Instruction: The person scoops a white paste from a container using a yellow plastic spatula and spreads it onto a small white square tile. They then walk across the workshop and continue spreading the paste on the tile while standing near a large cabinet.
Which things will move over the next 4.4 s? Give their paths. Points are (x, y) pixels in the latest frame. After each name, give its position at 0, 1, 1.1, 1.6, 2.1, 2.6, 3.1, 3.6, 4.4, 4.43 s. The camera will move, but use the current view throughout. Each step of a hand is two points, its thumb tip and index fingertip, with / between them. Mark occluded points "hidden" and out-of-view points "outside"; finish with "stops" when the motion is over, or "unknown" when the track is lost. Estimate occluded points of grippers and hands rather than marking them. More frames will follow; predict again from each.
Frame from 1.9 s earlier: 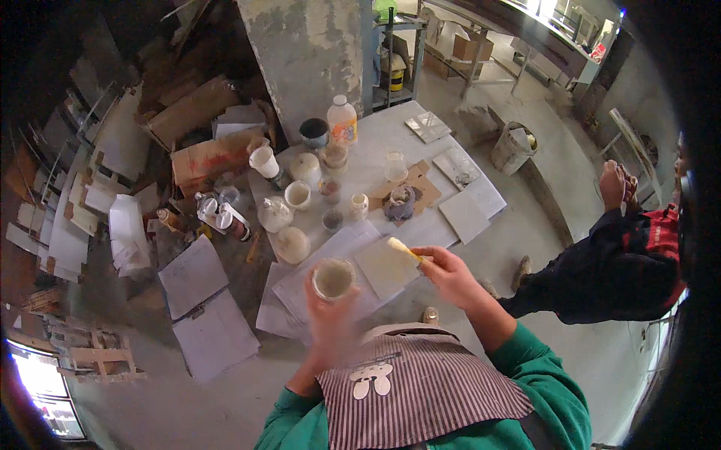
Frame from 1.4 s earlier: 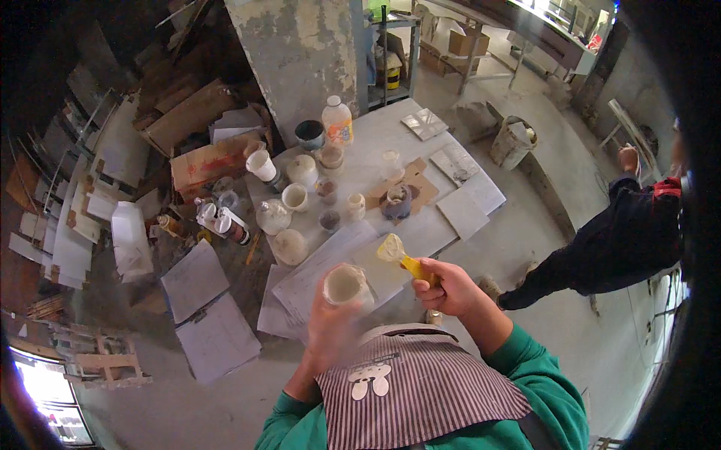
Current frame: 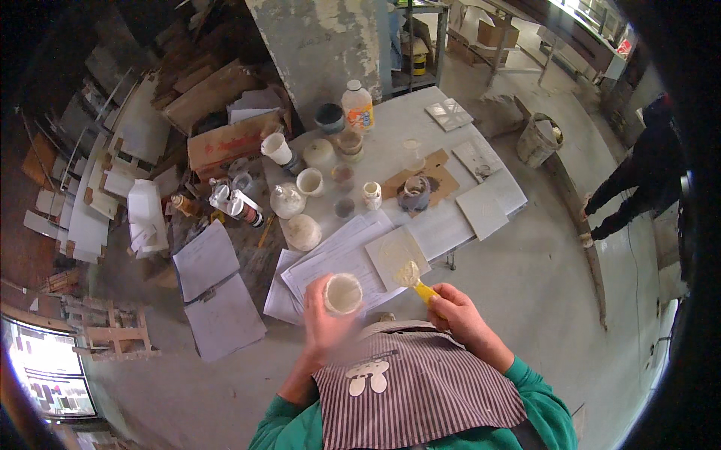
plastic cup of white paste: (342, 295) (363, 293) (363, 293) (367, 293) (368, 293) (361, 291) (364, 292) (364, 297) (372, 298) (372, 297)
yellow plastic spatula: (419, 285) (395, 293) (395, 293) (394, 288) (392, 291) (383, 297) (385, 296) (383, 311) (379, 302) (375, 301)
left hand: (358, 305)/(329, 275) (369, 302)/(351, 276) (370, 302)/(352, 275) (374, 305)/(357, 272) (375, 309)/(364, 273) (372, 301)/(354, 272) (381, 308)/(355, 272) (386, 312)/(354, 274) (382, 315)/(369, 275) (381, 313)/(369, 274)
right hand: (431, 297)/(425, 297) (405, 311)/(407, 302) (405, 311)/(408, 300) (408, 306)/(410, 292) (407, 304)/(402, 291) (407, 312)/(396, 296) (412, 312)/(402, 297) (413, 326)/(403, 312) (407, 307)/(396, 301) (405, 307)/(395, 301)

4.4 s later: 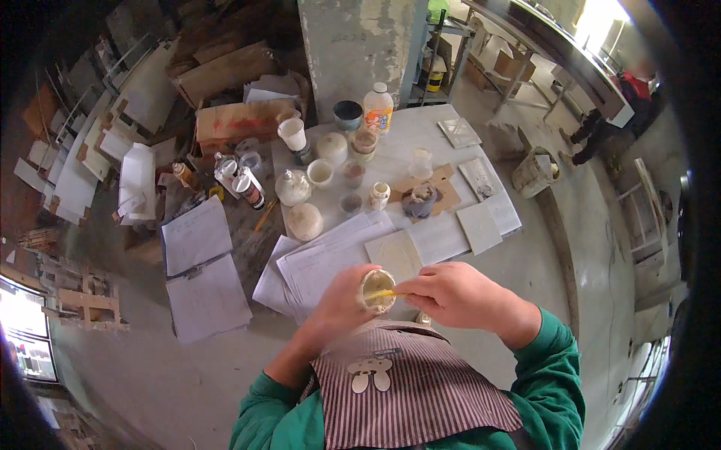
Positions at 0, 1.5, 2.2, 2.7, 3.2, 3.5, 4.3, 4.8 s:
plastic cup of white paste: (376, 291) (373, 303) (352, 305) (355, 308) (357, 304) (357, 306) (353, 302) (356, 298)
yellow plastic spatula: (385, 294) (394, 298) (372, 308) (365, 302) (365, 297) (366, 297) (376, 305) (384, 303)
left hand: (383, 309)/(377, 269) (376, 319)/(374, 287) (335, 286)/(353, 287) (325, 280)/(341, 282) (329, 279)/(346, 287) (329, 276)/(346, 286) (326, 273)/(342, 284) (326, 275)/(342, 281)
right hand: (415, 302)/(405, 296) (432, 311)/(417, 296) (403, 324)/(390, 308) (388, 324)/(386, 309) (389, 316)/(390, 308) (381, 315)/(384, 306) (393, 310)/(388, 309) (403, 307)/(393, 306)

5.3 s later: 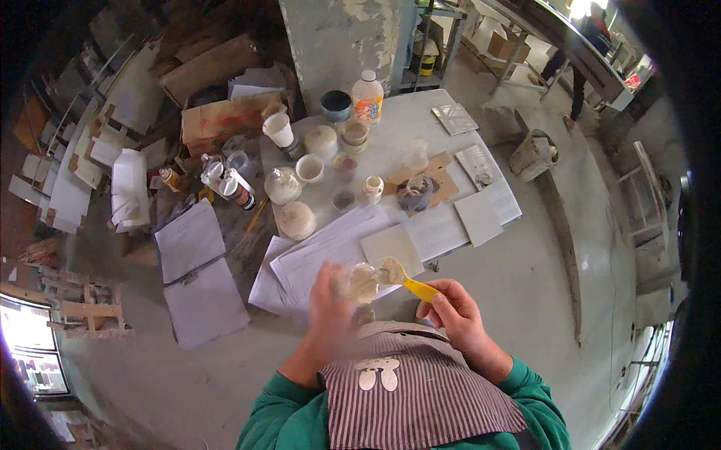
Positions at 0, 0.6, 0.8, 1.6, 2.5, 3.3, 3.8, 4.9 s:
plastic cup of white paste: (357, 283) (374, 264) (375, 264) (313, 281) (289, 266) (339, 162) (371, 155) (387, 150)
yellow plastic spatula: (410, 283) (423, 275) (422, 277) (401, 267) (408, 261) (408, 282) (404, 289) (402, 287)
clear empty plastic cup: (416, 153) (416, 153) (416, 153) (416, 153) (416, 153) (416, 153) (416, 153) (385, 135)
left hand: (335, 268)/(343, 269) (340, 240)/(355, 246) (342, 242)/(358, 246) (297, 284)/(311, 273) (300, 280)/(290, 257) (347, 174)/(334, 160) (372, 166)/(360, 154) (377, 153)/(374, 128)
right hand: (435, 295)/(424, 285) (442, 295)/(434, 281) (440, 296)/(431, 282) (415, 284)/(407, 271) (428, 272)/(423, 263) (422, 292)/(421, 293) (419, 296)/(415, 297) (417, 294)/(412, 295)

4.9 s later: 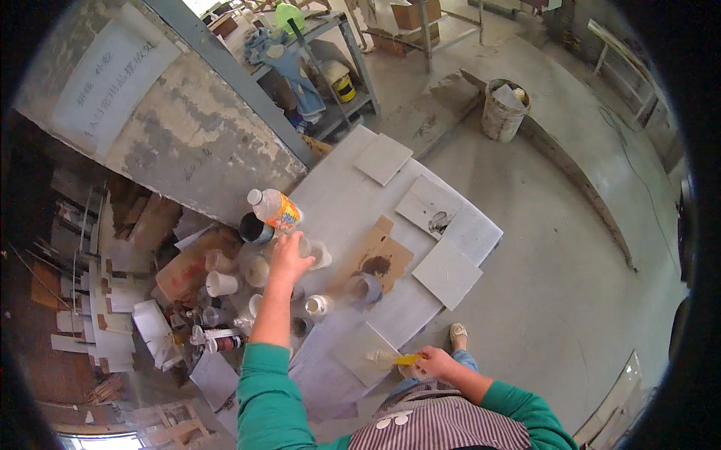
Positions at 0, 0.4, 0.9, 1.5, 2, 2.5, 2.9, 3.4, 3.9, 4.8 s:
yellow plastic spatula: (399, 360) (400, 359) (399, 357) (406, 353) (403, 357) (386, 363) (386, 373) (399, 335) (370, 283) (376, 283)
small white square tile: (366, 353) (366, 353) (366, 353) (366, 353) (363, 355) (350, 367) (346, 370) (327, 379) (339, 385) (337, 383)
left hand: (312, 259)/(298, 234) (311, 259)/(297, 233) (313, 255)/(291, 223) (365, 387)/(364, 379) (372, 372)/(374, 365) (366, 381)/(367, 374) (362, 383)/(362, 373) (346, 388)/(347, 376) (359, 404)/(358, 394) (357, 401)/(357, 390)
right hand: (415, 362)/(413, 361) (416, 361)/(415, 362) (416, 361)/(416, 358) (415, 349)/(415, 345) (407, 353)/(409, 358) (408, 371)/(406, 366) (405, 386)/(395, 374) (412, 344)/(411, 337) (378, 283)/(382, 278) (379, 280)/(385, 275)

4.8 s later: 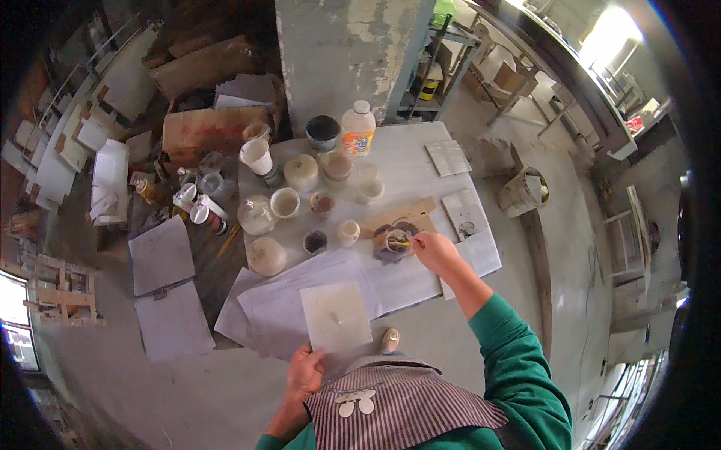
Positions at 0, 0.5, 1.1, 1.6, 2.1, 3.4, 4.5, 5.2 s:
yellow plastic spatula: (404, 243) (419, 241) (408, 302) (451, 322) (534, 325) (598, 298) (635, 236) (633, 207)
small white square tile: (336, 317) (361, 287) (383, 291) (452, 309) (546, 322) (618, 281) (645, 225) (637, 201)
left hand: (320, 350)/(322, 338) (343, 316)/(345, 308) (356, 315)/(363, 301) (400, 326)/(409, 315) (493, 334)/(498, 324) (592, 286)/(592, 285) (632, 233)/(630, 233) (626, 211)/(624, 209)
right hand: (412, 241)/(414, 241) (443, 241)/(433, 244) (424, 329)/(418, 315) (455, 346)/(458, 330) (530, 345)/(533, 334) (598, 307)/(596, 301) (635, 242)/(634, 239) (635, 213)/(632, 211)

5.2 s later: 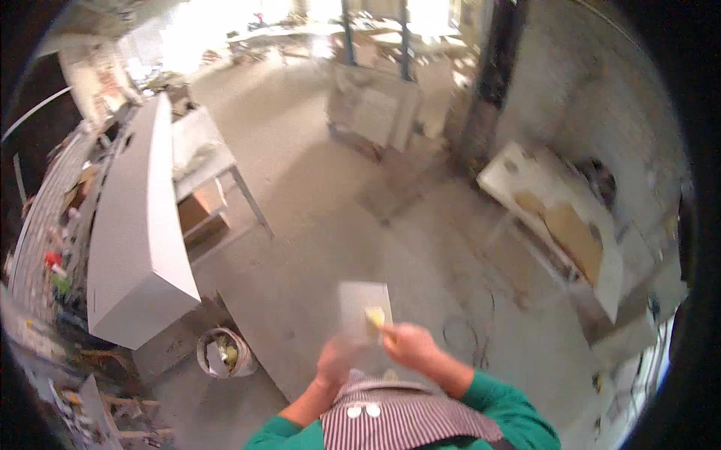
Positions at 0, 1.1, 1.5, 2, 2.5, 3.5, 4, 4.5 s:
yellow plastic spatula: (377, 322) (322, 149) (305, 110) (297, 92) (286, 82) (268, 57) (260, 55) (253, 54)
small white square tile: (365, 312) (314, 158) (301, 125) (278, 100) (271, 84) (259, 62) (252, 60) (245, 60)
left hand: (352, 345)/(356, 333) (312, 176)/(313, 173) (302, 136)/(300, 133) (278, 108)/(277, 107) (267, 90)/(268, 90) (254, 64)/(255, 67) (247, 62)/(248, 63) (242, 61)/(242, 63)
right hand: (387, 338)/(382, 330) (328, 146)/(328, 150) (314, 110)/(313, 113) (302, 88)/(299, 93) (291, 79)/(287, 83) (272, 57)/(269, 56) (264, 54)/(261, 55) (257, 52)/(255, 54)

